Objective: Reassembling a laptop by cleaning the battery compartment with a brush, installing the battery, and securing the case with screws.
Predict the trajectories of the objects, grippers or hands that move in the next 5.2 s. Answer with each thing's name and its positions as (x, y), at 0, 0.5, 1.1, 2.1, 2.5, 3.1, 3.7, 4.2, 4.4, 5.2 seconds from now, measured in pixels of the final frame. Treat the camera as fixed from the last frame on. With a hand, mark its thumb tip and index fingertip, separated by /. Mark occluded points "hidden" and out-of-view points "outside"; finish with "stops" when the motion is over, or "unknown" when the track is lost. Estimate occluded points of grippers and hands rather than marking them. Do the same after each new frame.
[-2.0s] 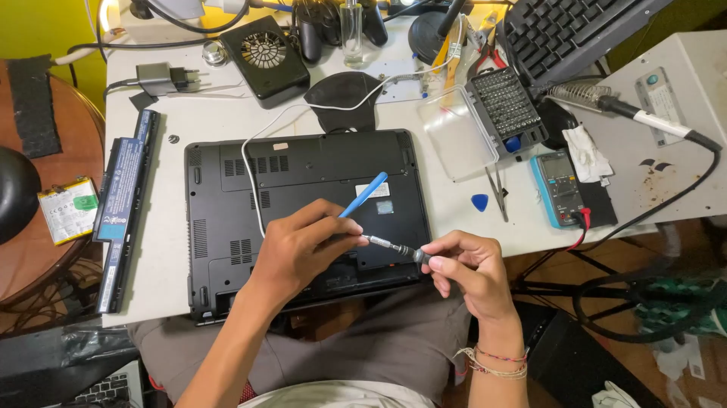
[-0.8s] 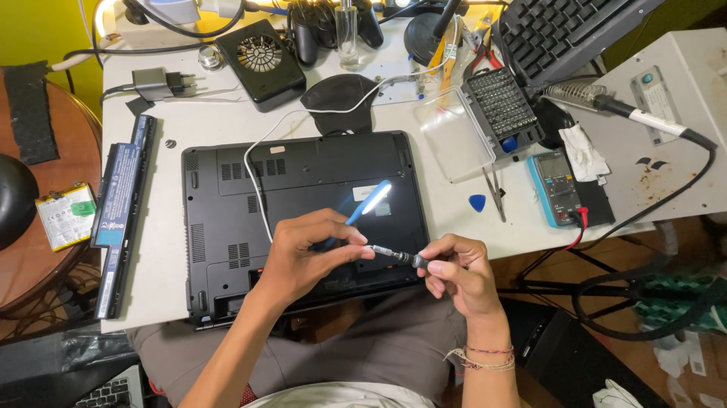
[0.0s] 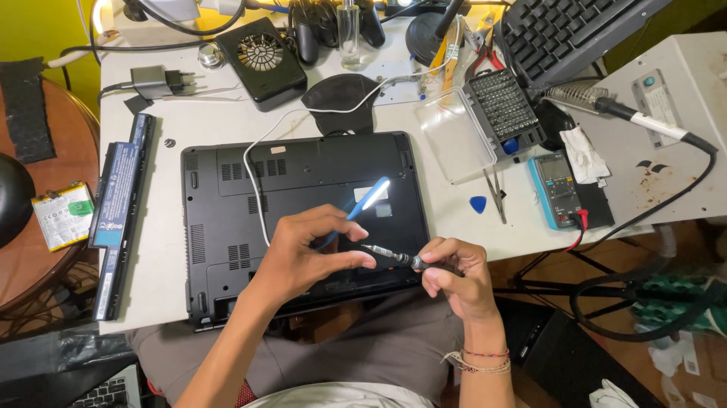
precision screwdriver with dark grey handle: (409, 261) (433, 269) (418, 284) (341, 261) (337, 266) (336, 270) (330, 273) (315, 274) (310, 274) (312, 265)
blue USB LED lamp with white cable: (359, 207) (319, 247) (262, 271) (258, 272) stops
left hand: (371, 261)/(363, 238) (252, 263)/(299, 247) (212, 275)/(248, 262) (223, 264)/(243, 264) (219, 264)/(243, 263) (217, 264)/(243, 262) (220, 263)/(241, 261) (215, 265)/(241, 262) stops
right hand: (426, 272)/(424, 261) (441, 283)/(442, 268) (419, 293)/(432, 287) (348, 267)/(379, 240) (342, 273)/(370, 252) (339, 279)/(367, 255) (333, 284)/(357, 257) (313, 287)/(335, 265) (308, 289)/(330, 263) (295, 285)/(332, 252)

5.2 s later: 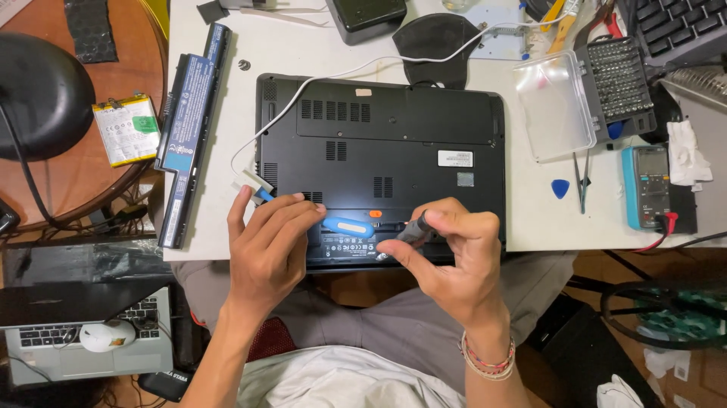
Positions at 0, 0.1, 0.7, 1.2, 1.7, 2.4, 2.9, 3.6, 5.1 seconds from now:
precision screwdriver with dark grey handle: (411, 233) (404, 231) (418, 237) (412, 242) (417, 241) (417, 243) (417, 241) (413, 238) (493, 186)
blue USB LED lamp with white cable: (334, 224) (333, 225) (335, 225) (334, 224) (334, 224) (335, 224) (334, 224) (334, 224) (426, 163)
left hand: (289, 215)/(321, 213) (290, 215)/(320, 213) (291, 214)/(321, 213) (289, 214)/(321, 214) (289, 214)/(321, 214) (288, 215)/(320, 215) (288, 214)/(320, 214) (288, 215)/(320, 215) (381, 179)/(410, 167)
right hand: (384, 251)/(443, 225) (405, 244)/(430, 218) (421, 250)/(455, 229) (399, 265)/(443, 236) (400, 257)/(454, 240) (400, 258)/(451, 241) (392, 260)/(451, 238) (408, 249)/(441, 236) (497, 194)/(532, 241)

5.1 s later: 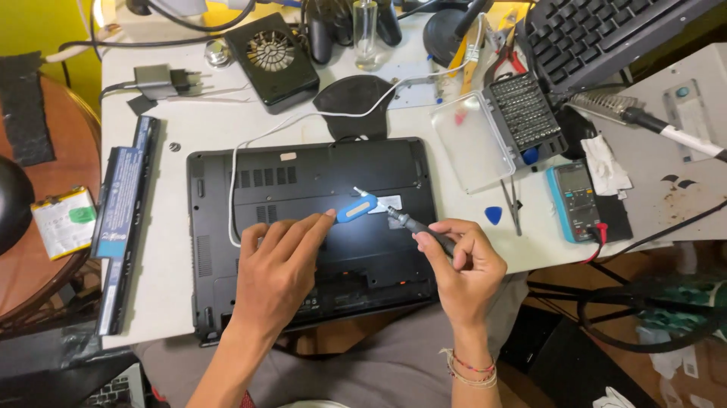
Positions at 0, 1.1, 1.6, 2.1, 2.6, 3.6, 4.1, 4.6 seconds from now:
precision screwdriver with dark grey handle: (413, 226) (435, 136) (434, 144) (429, 137) (419, 128) (431, 249) (418, 264) (411, 265)
blue USB LED lamp with white cable: (348, 213) (378, 131) (367, 128) (366, 125) (367, 124) (367, 218) (353, 222) (330, 232)
left hand: (309, 234)/(331, 220) (348, 148)/(358, 134) (340, 150)/(345, 141) (344, 145)/(347, 132) (345, 147)/(349, 127) (359, 205)/(368, 189) (343, 228)/(351, 213) (344, 239)/(350, 223)
right hand: (419, 233)/(457, 274) (443, 151)/(436, 142) (436, 155)/(435, 143) (429, 146)/(431, 137) (419, 133)/(420, 122) (440, 259)/(433, 246) (430, 274)/(421, 264) (426, 277)/(419, 265)

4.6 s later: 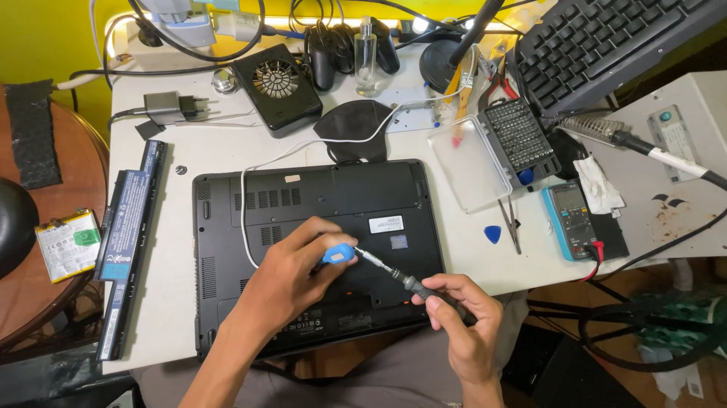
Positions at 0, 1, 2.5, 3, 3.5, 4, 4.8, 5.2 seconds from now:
precision screwdriver with dark grey handle: (416, 287) (417, 290) (422, 296) (424, 303) (364, 310) (328, 308) (325, 306) (316, 303)
blue USB LED lamp with white cable: (335, 255) (330, 260) (303, 272) (288, 268) (278, 287) (265, 286) (267, 294) (267, 294)
left hand: (350, 261)/(355, 246) (351, 262)/(355, 252) (294, 276)/(304, 263) (277, 285)/(274, 265) (260, 280)/(261, 286) (251, 282)/(250, 286) (256, 288)/(253, 292) (255, 289)/(254, 291)
right hand: (431, 300)/(424, 287) (435, 303)/(428, 291) (435, 315)/(440, 301) (434, 305)/(434, 292) (366, 313)/(409, 282) (330, 311)/(367, 298) (329, 309)/(359, 299) (324, 312)/(345, 290)

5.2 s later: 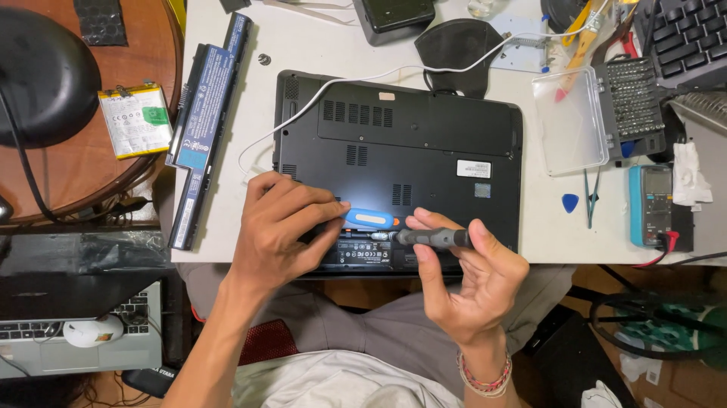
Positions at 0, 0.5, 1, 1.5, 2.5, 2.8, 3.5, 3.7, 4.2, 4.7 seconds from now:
precision screwdriver with dark grey handle: (423, 237) (419, 240) (387, 242) (387, 241) (387, 239) (392, 236) (381, 233) (388, 238) (381, 238) (375, 239)
blue USB LED lamp with white cable: (357, 218) (356, 215) (354, 215) (352, 213) (350, 211) (338, 229) (332, 225) (308, 245) (304, 242) (264, 253)
left hand: (343, 210)/(344, 212) (342, 209)/(343, 211) (340, 210)/(342, 212) (339, 212)/(340, 212) (334, 207)/(336, 207) (316, 212)/(319, 228) (313, 211)/(316, 220) (292, 235)/(299, 235) (275, 225)/(286, 229) (237, 233)/(244, 239)
right hand: (422, 248)/(471, 229) (411, 242)/(442, 230) (409, 242)/(423, 251) (409, 223)/(420, 261) (396, 248)/(419, 238) (417, 234)/(425, 240) (409, 227)/(427, 259) (439, 232)/(422, 238) (431, 237)/(406, 253) (396, 239)/(410, 247)

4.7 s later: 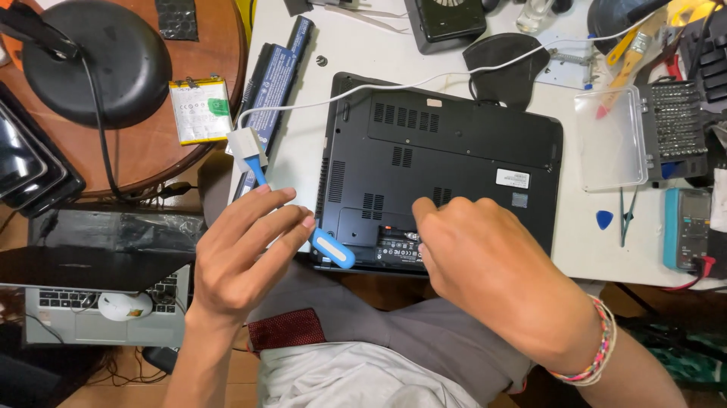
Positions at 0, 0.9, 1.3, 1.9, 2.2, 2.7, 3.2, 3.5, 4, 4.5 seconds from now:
precision screwdriver with dark grey handle: (416, 237) (498, 291) (585, 307) (541, 300) (540, 299) (536, 297) (596, 293) (609, 231) (587, 215) (602, 207)
blue USB LED lamp with white cable: (321, 240) (416, 248) (510, 247) (500, 240) (501, 244) (502, 236) (504, 227) (551, 175) (560, 148) (563, 147)
left hand: (298, 220)/(305, 226) (389, 238)/(398, 240) (483, 235)/(491, 242) (494, 244)/(498, 231) (493, 242)/(502, 233) (497, 238)/(501, 227) (499, 233)/(505, 220) (537, 177)/(554, 168) (552, 151)/(559, 140) (555, 152)/(561, 142)
right hand: (436, 239)/(451, 247) (497, 315)/(489, 306) (563, 327)/(566, 313) (528, 303)/(520, 301) (527, 301)/(519, 303) (521, 296)/(516, 304) (578, 301)/(563, 288) (588, 235)/(597, 225) (599, 207)/(585, 197) (598, 212)/(609, 183)

